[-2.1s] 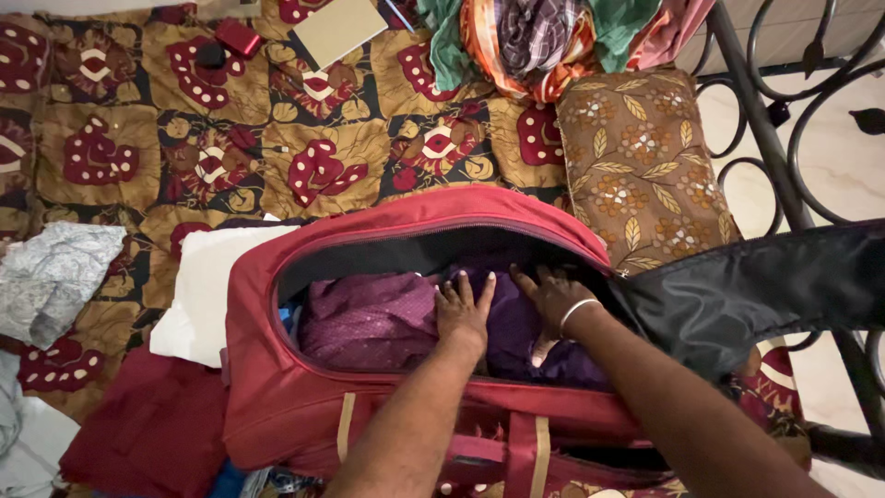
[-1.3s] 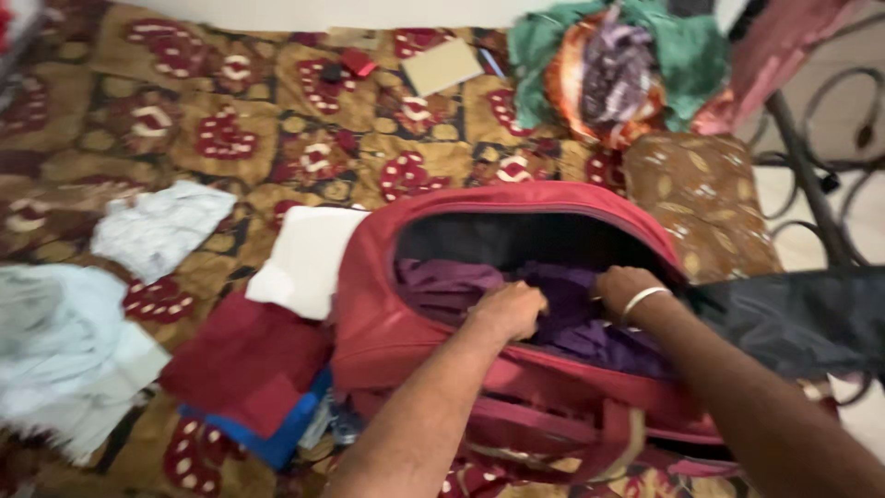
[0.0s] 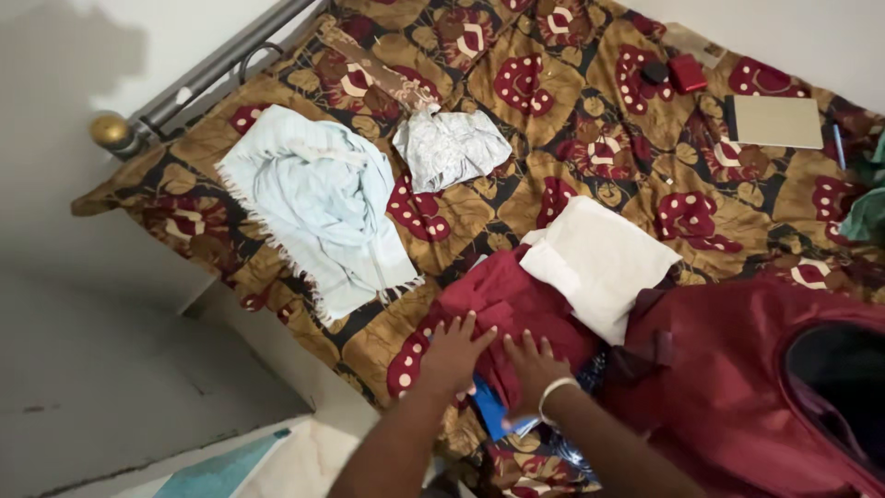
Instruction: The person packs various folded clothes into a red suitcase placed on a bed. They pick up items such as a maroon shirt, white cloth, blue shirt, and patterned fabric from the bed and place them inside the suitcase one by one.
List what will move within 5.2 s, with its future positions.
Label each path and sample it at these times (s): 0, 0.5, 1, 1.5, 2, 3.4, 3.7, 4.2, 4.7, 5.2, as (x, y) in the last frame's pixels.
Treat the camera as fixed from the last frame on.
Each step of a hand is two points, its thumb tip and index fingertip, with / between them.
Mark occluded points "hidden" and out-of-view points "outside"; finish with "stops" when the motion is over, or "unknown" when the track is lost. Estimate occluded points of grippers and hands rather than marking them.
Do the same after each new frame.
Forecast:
maroon shirt: (505, 315) (499, 294) (588, 167) (646, 104) outside (883, 427) (825, 410) (734, 399) (707, 387) (707, 392)
left hand: (467, 388)/(493, 328) (502, 353)/(499, 297) (555, 95)/(543, 58) outside (855, 68)/(807, 102) outside (754, 438)/(804, 374) (673, 385)/(710, 349) (657, 375)/(690, 343) (645, 377)/(669, 347)
right hand: (513, 426)/(511, 340) (538, 331)/(539, 308) (669, 42)/(667, 34) (854, 14)/outside outside (850, 424)/(833, 397) (815, 447)/outside (748, 475)/(773, 378) (721, 402)/(751, 351) (746, 465)/(750, 359)

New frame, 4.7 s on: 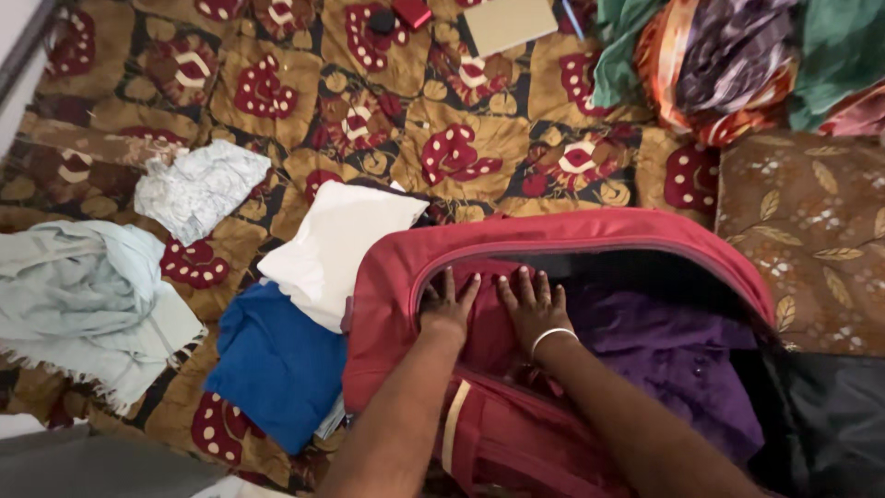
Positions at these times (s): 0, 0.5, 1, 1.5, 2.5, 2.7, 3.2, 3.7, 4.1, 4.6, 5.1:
maroon shirt: (489, 315) (496, 317) (496, 320) (516, 317) (494, 306) (494, 306) (524, 323) (494, 323) (490, 327) (466, 361) (466, 361)
left hand: (456, 321)/(477, 277) (467, 321)/(483, 281) (463, 311)/(481, 277) (486, 338)/(501, 292) (584, 392)/(645, 338) (581, 389)/(642, 338) (506, 312)/(504, 237) (460, 339)/(478, 286) (467, 317)/(484, 280) (473, 309)/(473, 311) (344, 322)/(348, 298)
right hand: (514, 320)/(498, 269) (515, 380)/(506, 274) (519, 379)/(505, 274) (592, 410)/(606, 294) (659, 447)/(666, 321) (662, 446)/(664, 321) (562, 378)/(543, 286) (509, 351)/(483, 296) (488, 383)/(492, 301) (530, 369)/(524, 328) (464, 280)/(469, 266)

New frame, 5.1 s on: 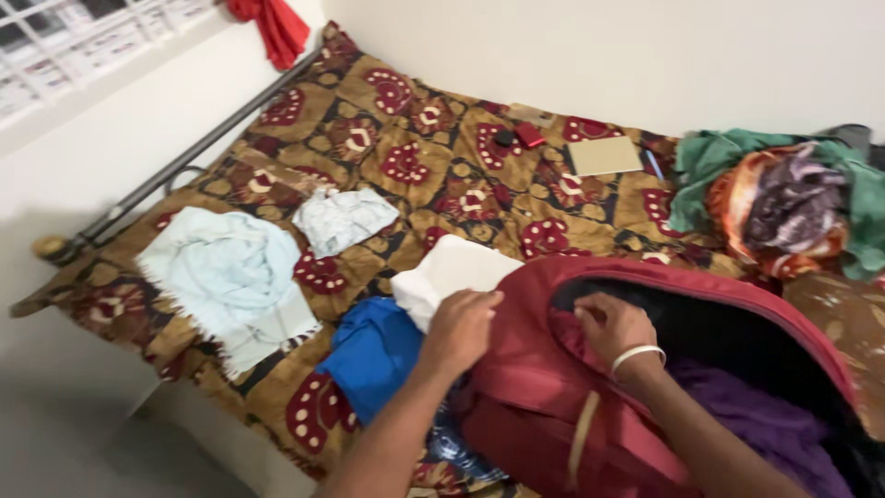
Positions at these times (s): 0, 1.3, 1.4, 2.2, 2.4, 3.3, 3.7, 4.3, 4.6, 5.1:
folded white cloth: (449, 274) (451, 274) (456, 276) (385, 170) (372, 169) (562, 205) (624, 231) (783, 274) (753, 347) (675, 353)
left hand: (491, 313)/(499, 296) (427, 334)/(432, 300) (428, 330)/(431, 300) (400, 204)/(435, 211) (369, 169)/(408, 162) (438, 174)/(503, 176) (529, 190)/(582, 186) (651, 234)/(675, 235) (658, 311)/(665, 319) (581, 350)/(584, 339)
right hand: (579, 310)/(581, 304) (451, 343)/(463, 301) (459, 335)/(464, 310) (429, 188)/(414, 166) (407, 220)/(383, 185) (666, 159)/(654, 164) (726, 219)/(691, 223) (878, 305)/(852, 254) (819, 367)/(798, 348) (718, 386)/(714, 368)

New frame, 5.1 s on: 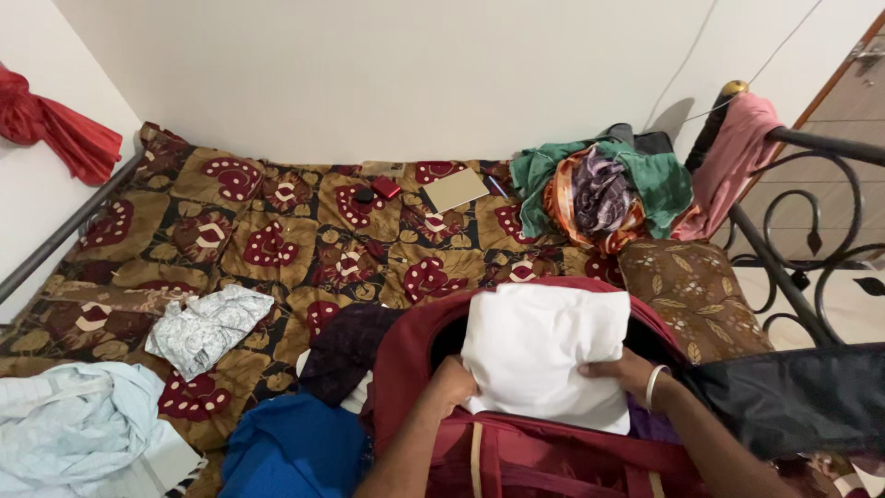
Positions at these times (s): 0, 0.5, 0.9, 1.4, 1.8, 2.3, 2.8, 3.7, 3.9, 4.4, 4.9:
folded white cloth: (546, 353) (512, 353) (511, 368) (486, 376) (485, 382) (483, 381) (495, 391) (495, 355) stops
left hand: (475, 381)/(476, 368) (459, 386)/(453, 374) (485, 353)/(488, 307) (445, 395)/(451, 351) (443, 407)/(445, 362) (438, 415)/(444, 371) (446, 404)/(452, 370) (573, 425)/(602, 387) (576, 433)/(603, 388) (565, 439)/(576, 422) (458, 376)/(471, 367)
right hand: (583, 370)/(579, 353) (531, 364)/(521, 374) (524, 382)/(549, 363) (512, 437)/(506, 358) (510, 439)/(503, 354) (499, 432)/(499, 355) (567, 442)/(554, 361) (629, 473)/(613, 375) (629, 474)/(614, 377) (630, 464)/(613, 390) (513, 374)/(508, 355)

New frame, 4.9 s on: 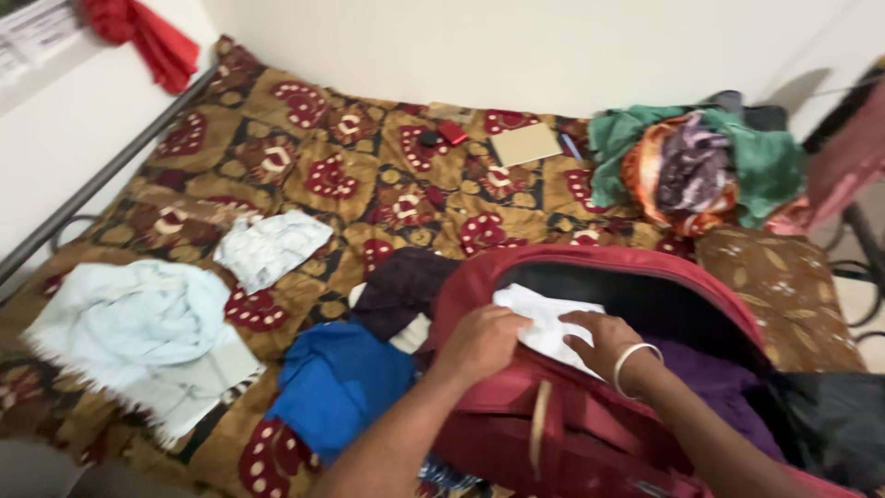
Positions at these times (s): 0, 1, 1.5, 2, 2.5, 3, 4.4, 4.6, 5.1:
blue shirt: (339, 385) (357, 376) (332, 361) (318, 202) (283, 145) (215, 154) (691, 317) (707, 336) (721, 380)
left hand: (511, 330)/(527, 324) (342, 419)/(351, 385) (324, 338)/(331, 339) (237, 206)/(293, 209) (285, 225)/(333, 217) (270, 169)/(298, 148) (666, 295)/(702, 314) (670, 328)/(687, 341) (677, 402)/(694, 316)
right hand: (567, 339)/(564, 319) (404, 407)/(368, 387) (355, 332)/(352, 327) (306, 106)/(305, 106) outside (266, 231)/(203, 144) (753, 360)/(745, 291) (757, 389)/(716, 320) (709, 427)/(708, 330)

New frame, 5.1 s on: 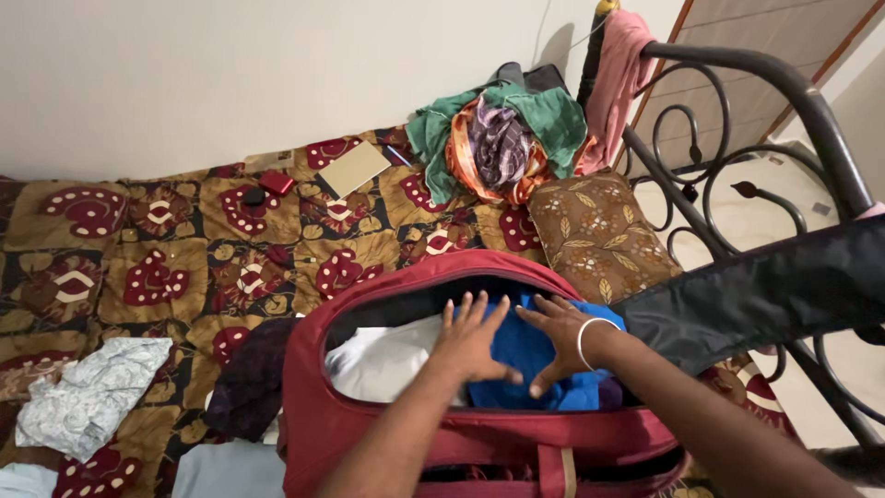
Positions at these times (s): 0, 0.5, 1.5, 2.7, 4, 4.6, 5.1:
blue shirt: (532, 353) (528, 349) (513, 350) (341, 349) (341, 349) (341, 349) hidden
dark purple patterned fabric: (250, 376) (250, 376) (250, 376) (250, 376) (307, 357) (135, 268) (4, 214)
left hand: (516, 383)/(504, 296) (502, 405)/(501, 317) (497, 379)/(512, 368) (200, 372)/(175, 348) (270, 363)/(264, 368) (74, 287)/(93, 271) outside
right hand: (541, 399)/(517, 305) (532, 399)/(513, 310) (544, 415)/(515, 330) (223, 395)/(210, 334) (281, 407)/(298, 352) (125, 262)/(154, 225) (47, 175)/(66, 188)

